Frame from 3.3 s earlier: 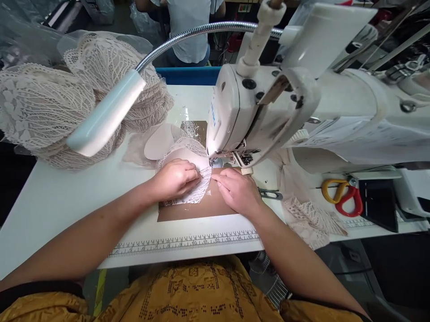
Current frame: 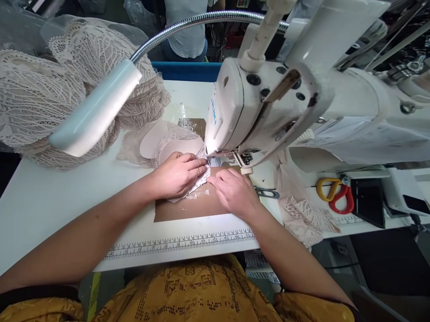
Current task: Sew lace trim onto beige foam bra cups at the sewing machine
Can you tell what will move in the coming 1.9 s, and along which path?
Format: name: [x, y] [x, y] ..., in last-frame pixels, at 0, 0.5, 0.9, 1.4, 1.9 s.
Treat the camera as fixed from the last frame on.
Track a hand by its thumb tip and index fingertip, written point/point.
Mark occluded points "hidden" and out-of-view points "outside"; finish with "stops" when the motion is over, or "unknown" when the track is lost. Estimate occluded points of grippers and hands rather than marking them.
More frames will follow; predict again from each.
lace-covered beige foam bra cup: [183, 161] [181, 156] [181, 156] [174, 169] [175, 168]
left hand: [200, 177]/[208, 168] [199, 171]/[207, 164] [196, 170]/[204, 161] [200, 186]/[201, 180] [204, 189]/[210, 175]
right hand: [218, 183]/[209, 180] [220, 176]/[208, 170] [220, 177]/[207, 169] [224, 177]/[215, 169] [220, 181]/[211, 178]

